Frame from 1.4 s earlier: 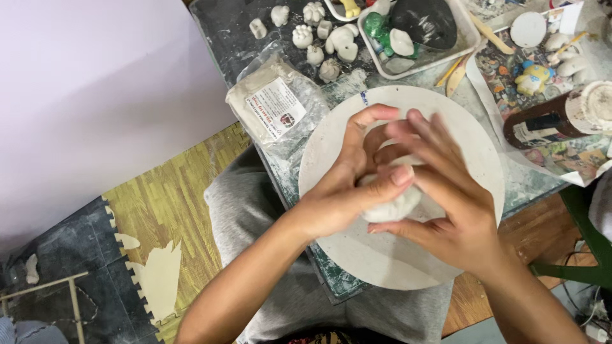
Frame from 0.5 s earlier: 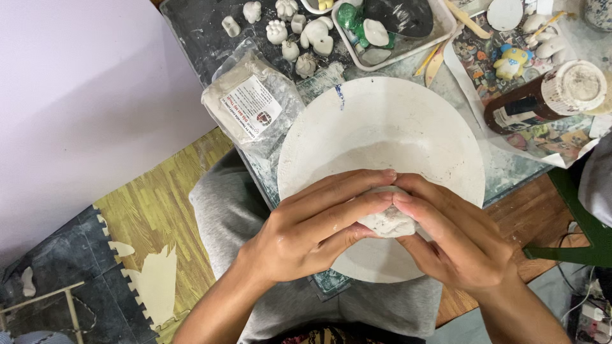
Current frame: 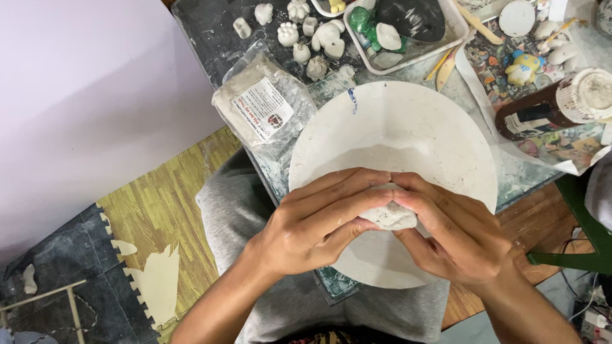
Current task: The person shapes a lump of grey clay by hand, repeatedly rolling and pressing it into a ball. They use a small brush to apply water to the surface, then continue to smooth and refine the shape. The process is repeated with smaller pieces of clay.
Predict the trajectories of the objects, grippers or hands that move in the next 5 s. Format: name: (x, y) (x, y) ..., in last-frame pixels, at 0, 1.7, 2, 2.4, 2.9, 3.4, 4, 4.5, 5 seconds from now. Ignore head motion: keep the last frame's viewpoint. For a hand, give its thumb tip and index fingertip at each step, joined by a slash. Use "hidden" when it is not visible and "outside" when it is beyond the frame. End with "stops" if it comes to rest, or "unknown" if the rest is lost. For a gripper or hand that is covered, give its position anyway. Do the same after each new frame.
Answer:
lump of grey clay: (389, 207) (255, 30) (260, 30) (267, 31) (265, 28) (265, 31) (265, 29) (266, 29) (261, 28)
left hand: (379, 231)/(387, 194) (227, 6)/outside (231, 5)/outside (242, 1)/outside outside (244, 1)/outside outside (243, 0)/(272, 1) outside

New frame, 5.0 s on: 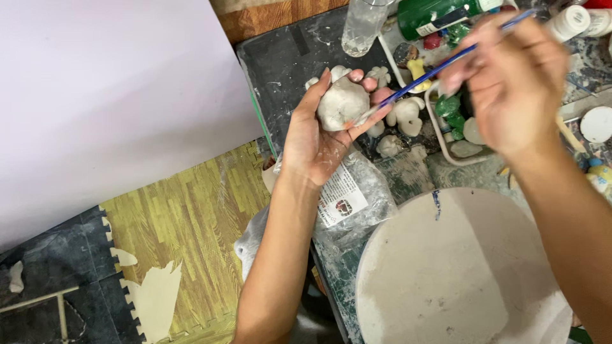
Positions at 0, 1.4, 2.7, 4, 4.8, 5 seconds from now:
lump of grey clay: (343, 105) (349, 104) (428, 323) outside outside outside
blue-handled paintbrush: (442, 67) (384, 5) hidden hidden hidden hidden
left hand: (324, 69)/(357, 78) (365, 100)/(372, 77) (414, 276)/(456, 285) outside outside/(473, 298) (465, 343)/(522, 318)

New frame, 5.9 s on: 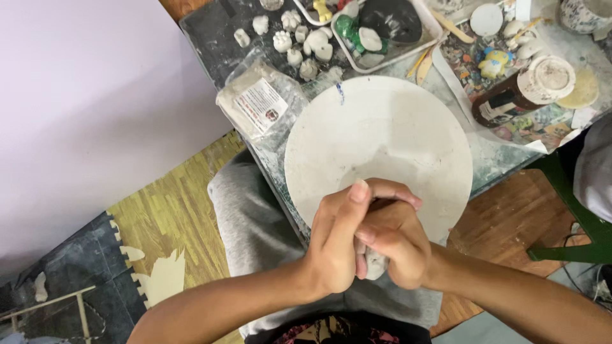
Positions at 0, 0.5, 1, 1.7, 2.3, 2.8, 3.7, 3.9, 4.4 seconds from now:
lump of grey clay: (373, 256) (359, 210) (365, 186) (402, 260) (379, 219) (364, 193) (384, 247) (390, 251) (383, 232)
left hand: (354, 180)/(413, 199) (332, 129)/(395, 156) (354, 121)/(378, 164) outside/(458, 258) (392, 215)/(411, 209) (375, 171)/(391, 122) (419, 238)/(419, 225) (424, 241)/(425, 227) (378, 201)/(409, 209)
right hand: (369, 226)/(363, 259) (359, 176)/(346, 202) (380, 150)/(377, 126) (419, 172)/(370, 139) (418, 169)/(336, 182) (469, 126)/(400, 68) (470, 186)/(344, 203) (474, 201)/(364, 225) (438, 193)/(347, 197)

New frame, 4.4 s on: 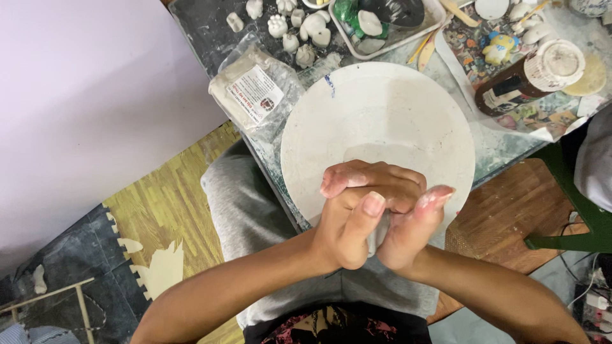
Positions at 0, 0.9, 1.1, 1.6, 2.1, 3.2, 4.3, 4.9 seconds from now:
lump of grey clay: (379, 232) (385, 162) (398, 163) (444, 146) (394, 154) (388, 176) (379, 145) (383, 148)
left hand: (374, 200)/(407, 207) (329, 75)/(351, 38) (341, 94)/(363, 55) (355, 115)/(373, 78) (401, 192)/(373, 111) (365, 200)/(384, 145) (385, 157)/(362, 125) (388, 152)/(369, 130)
right hand: (437, 195)/(342, 195) (459, 146)/(376, 92) (380, 202)/(396, 122) (500, 100)/(432, 130) (413, 102)/(378, 121) (365, 184)/(361, 181) (400, 154)/(374, 181) (398, 150)/(374, 169)

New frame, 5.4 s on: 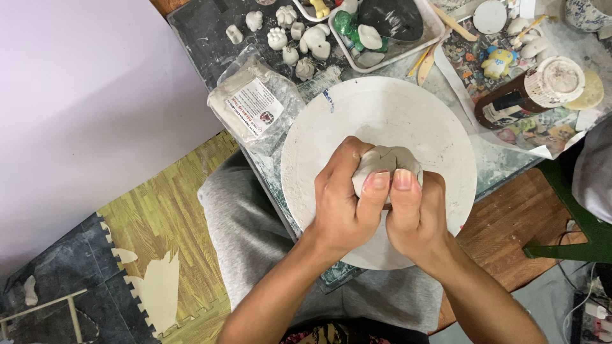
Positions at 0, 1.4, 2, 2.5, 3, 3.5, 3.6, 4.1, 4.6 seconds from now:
lump of grey clay: (387, 172) (387, 168) (385, 166) (378, 163) (393, 174) (380, 174) (373, 170) (378, 154) (378, 154)
smaller piece of grey clay: hidden hidden hidden hidden (350, 157) (306, 128) (293, 116) (264, 34) (252, 25)
left hand: (386, 170)/(377, 159) (365, 154)/(380, 160) (343, 144)/(377, 150) (382, 178)/(365, 142) (350, 161)/(358, 135) (319, 135)/(321, 107) (308, 121)/(310, 95) (266, 22)/(271, 13) (277, 34)/(251, 7)
right hand: (398, 175)/(380, 192) (408, 170)/(377, 187) (416, 164)/(372, 170) (389, 168)/(376, 157) (404, 172)/(377, 162) (377, 185)/(372, 157) (372, 182)/(367, 156) outside outside

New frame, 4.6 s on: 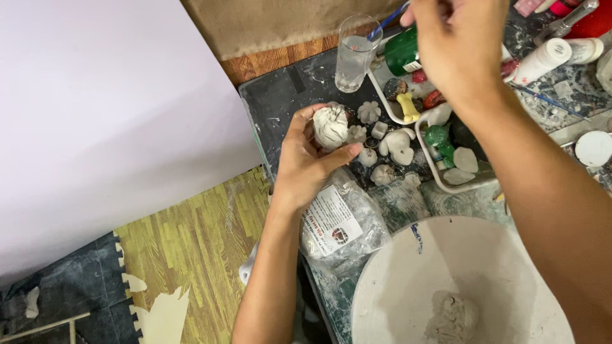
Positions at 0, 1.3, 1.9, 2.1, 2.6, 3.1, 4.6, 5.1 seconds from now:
smaller piece of grey clay: (330, 126) (346, 140) (347, 142) (346, 144) (343, 147) (343, 137) stops
blue-handled paintbrush: (392, 17) (436, 78) (442, 86) (437, 45) (413, 41) (391, 37) (430, 54) hidden
left hand: (357, 144)/(332, 105) (367, 169)/(354, 113) (366, 169)/(355, 115) (367, 169)/(353, 118) (367, 164)/(351, 110) (360, 158)/(343, 109) (366, 163)/(348, 116) (364, 163)/(346, 118)
right hand: outside/(409, 4) (480, 53)/(468, 70) (495, 55)/(485, 76) (508, 28)/(497, 48) unknown

